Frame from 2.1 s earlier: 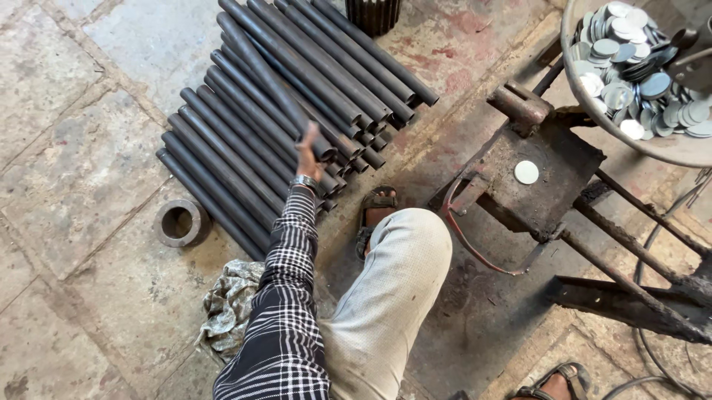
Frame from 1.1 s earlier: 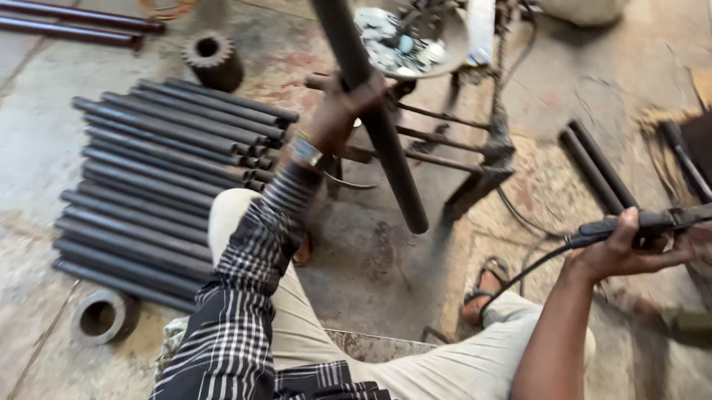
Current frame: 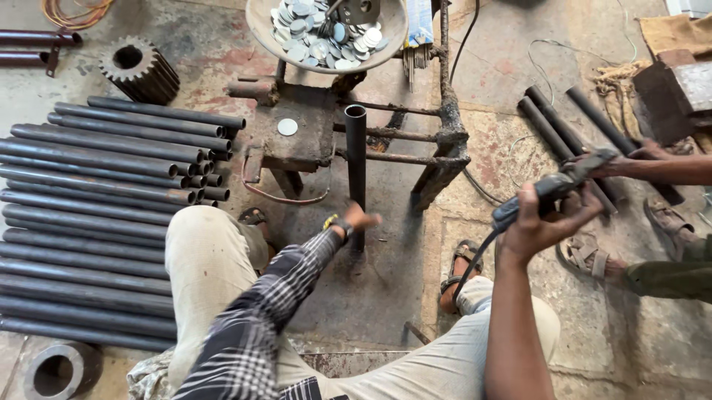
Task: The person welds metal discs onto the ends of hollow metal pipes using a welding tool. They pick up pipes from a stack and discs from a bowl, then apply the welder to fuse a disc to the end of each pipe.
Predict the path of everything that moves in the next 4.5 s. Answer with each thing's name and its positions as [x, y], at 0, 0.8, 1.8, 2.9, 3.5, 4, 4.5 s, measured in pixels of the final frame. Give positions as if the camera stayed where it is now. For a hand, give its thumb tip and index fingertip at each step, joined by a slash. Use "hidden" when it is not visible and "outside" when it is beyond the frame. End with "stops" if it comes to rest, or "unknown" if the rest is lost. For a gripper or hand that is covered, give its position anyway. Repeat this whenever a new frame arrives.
small silver metal disc: [287, 127] [291, 130] [359, 107] [363, 114] [361, 114] [364, 114] hidden
welding electrode holder: [551, 189] [445, 158] [430, 158] [409, 163] stops
left hand: [382, 219]/[370, 203] [300, 139]/[281, 122] [357, 113]/[352, 102] [359, 122]/[354, 114] [358, 122]/[350, 116] [347, 122]/[352, 113] [342, 117]/[344, 103]
right hand: [532, 185]/[579, 185] [421, 168]/[459, 154] [405, 168]/[444, 149] [385, 172]/[421, 152] [378, 173]/[415, 153] stops

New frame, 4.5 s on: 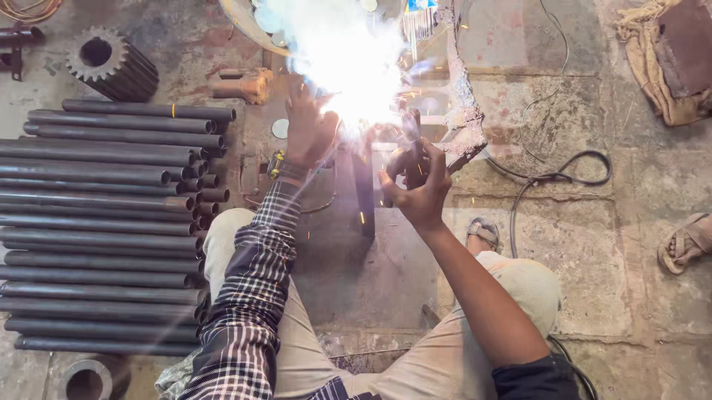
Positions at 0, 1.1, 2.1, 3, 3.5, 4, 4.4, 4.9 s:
welding electrode holder: [412, 159] [437, 154] [411, 155] [401, 156] [396, 155] [396, 154] [397, 155] [461, 153]
small dark welding glass: hidden hidden hidden [224, 127] [225, 127] [226, 128] [227, 127] [273, 135]
left hand: [334, 111]/[335, 94] [373, 187]/[360, 174] [386, 231]/[368, 219] [233, 108]/[243, 112] [234, 107]/[246, 116] [237, 109]/[244, 111] [240, 110]/[245, 112] [293, 124]/[295, 129]
right hand: [384, 173]/[418, 142] [405, 166]/[454, 143] [379, 173]/[418, 146] [373, 177]/[405, 148] [370, 177]/[403, 147] [370, 175]/[402, 146] [374, 175]/[406, 147] [430, 160]/[471, 144]

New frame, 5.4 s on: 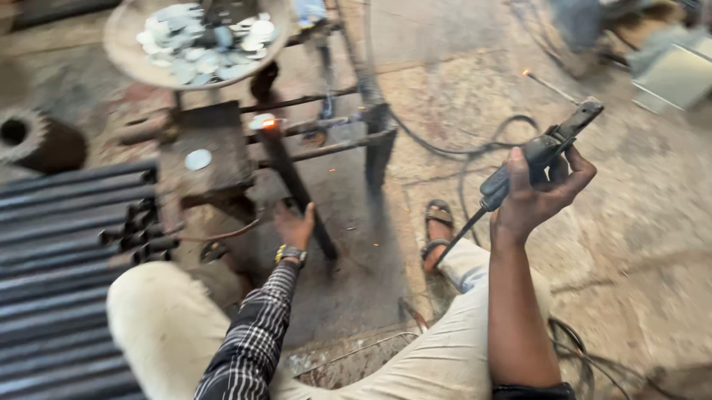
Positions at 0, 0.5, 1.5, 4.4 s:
dark hollow metal pipe: [296, 189] [309, 163] [478, 160] hidden
small silver metal disc: [263, 121] [261, 102] hidden hidden
welding electrode holder: [540, 152] [634, 196] [671, 209] [433, 160]
small dark welding glass: [289, 208] [320, 195] [453, 169] hidden
left hand: [312, 203]/[281, 199] [338, 194]/[324, 184] [465, 174]/[456, 157] [99, 302]/[117, 299]
right hand: [514, 152]/[562, 150] [634, 192]/[668, 200] [669, 208]/[697, 215] [435, 136]/[439, 136]

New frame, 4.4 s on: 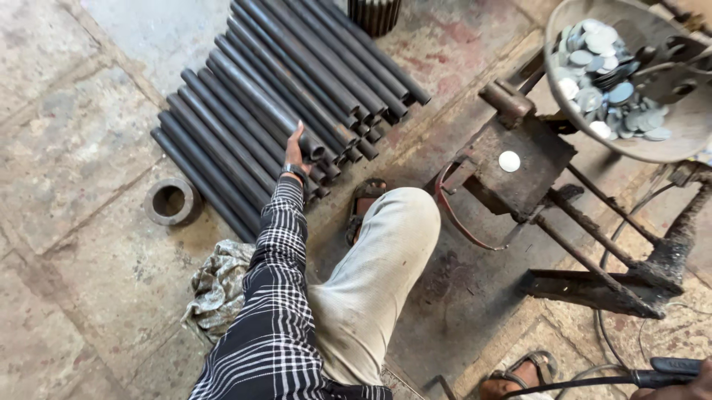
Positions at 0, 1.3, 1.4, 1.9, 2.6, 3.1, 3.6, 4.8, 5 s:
dark hollow metal pipe: [267, 104] [639, 235] [631, 279] [525, 247] [509, 231] [546, 272] stops
small silver metal disc: [508, 161] [508, 161] [508, 161] [508, 161] [508, 161] [508, 161] hidden [610, 225] [608, 224]
welding electrode holder: [679, 374] outside outside outside outside [686, 352] [670, 336] [647, 322] [642, 317]
small dark welding glass: hidden hidden hidden hidden hidden [535, 210] hidden [579, 192] [575, 190]
left hand: [306, 128]/[310, 136] [601, 289]/[599, 262] [584, 320]/[586, 288] [513, 266]/[505, 241] [500, 258]/[482, 227] [533, 233]/[542, 214] [501, 174]/[496, 144] [584, 230]/[589, 212] [587, 224]/[589, 207]
right hand: outside outside outside outside outside [648, 335]/[706, 362] [634, 320]/[691, 345] [609, 308]/[676, 327] [601, 305]/[667, 322]

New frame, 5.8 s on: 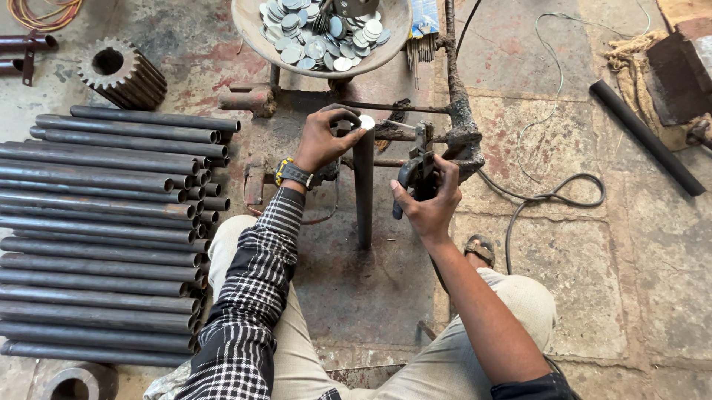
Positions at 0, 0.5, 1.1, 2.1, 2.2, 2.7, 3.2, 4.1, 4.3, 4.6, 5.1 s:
small silver metal disc: [365, 122] [366, 121] [365, 120] [365, 120] [365, 120] [365, 120] [365, 118] [357, 118] [358, 117] [352, 122] [352, 116]
welding electrode holder: [417, 167] [416, 167] [412, 166] [414, 170] [416, 174] [422, 171] [424, 166] [449, 162] [449, 162] [440, 165] [428, 164]
left hand: [362, 131]/[356, 122] [363, 131]/[354, 124] [346, 112]/[348, 118] [344, 116]/[348, 109] [335, 107]/[331, 88] [383, 240]/[384, 228] [372, 204]/[356, 186] [370, 199]/[354, 183] [374, 199]/[360, 184] [382, 194]/[363, 180] [372, 191]/[354, 176]
right hand: [395, 180]/[430, 156] [391, 181]/[425, 160] [390, 182]/[424, 159] [390, 183]/[423, 159] [392, 186]/[422, 162] [396, 182]/[434, 157] [400, 178]/[438, 155] [423, 173]/[464, 153] [424, 174]/[463, 154] [417, 176]/[456, 156] [404, 176]/[443, 154]

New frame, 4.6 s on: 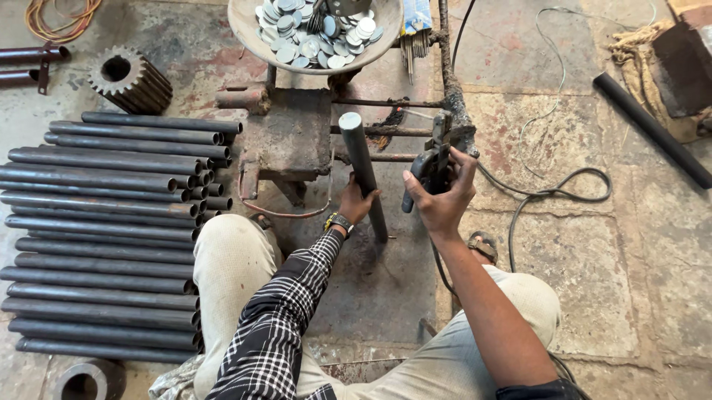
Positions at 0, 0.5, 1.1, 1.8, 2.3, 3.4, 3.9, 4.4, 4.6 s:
dark hollow metal pipe: [365, 180] [358, 180] [360, 185] [360, 185] [360, 185] [357, 179] [370, 159] [523, 162] [552, 189]
small silver metal disc: [349, 120] [349, 114] [351, 117] [351, 117] hidden [339, 105] [327, 93] [488, 88] [568, 150]
welding electrode holder: [432, 161] [420, 160] [401, 161] [401, 163] [399, 165] [605, 182] outside outside outside
small dark welding glass: hidden hidden [315, 151] [271, 136] [271, 138] [349, 194] [382, 196] hidden hidden
left hand: [381, 192]/[362, 178] [370, 189]/[353, 174] [329, 140]/[325, 143] [284, 122]/[283, 121] [286, 122]/[285, 123] [372, 202]/[351, 192] [398, 199]/[389, 183] [543, 181]/[530, 164] [555, 206]/[549, 187]
right hand: [409, 172]/[447, 151] [396, 173]/[434, 149] [377, 178]/[410, 150] [374, 176]/[409, 150] [376, 178]/[408, 152] [585, 182]/[631, 182] outside outside outside

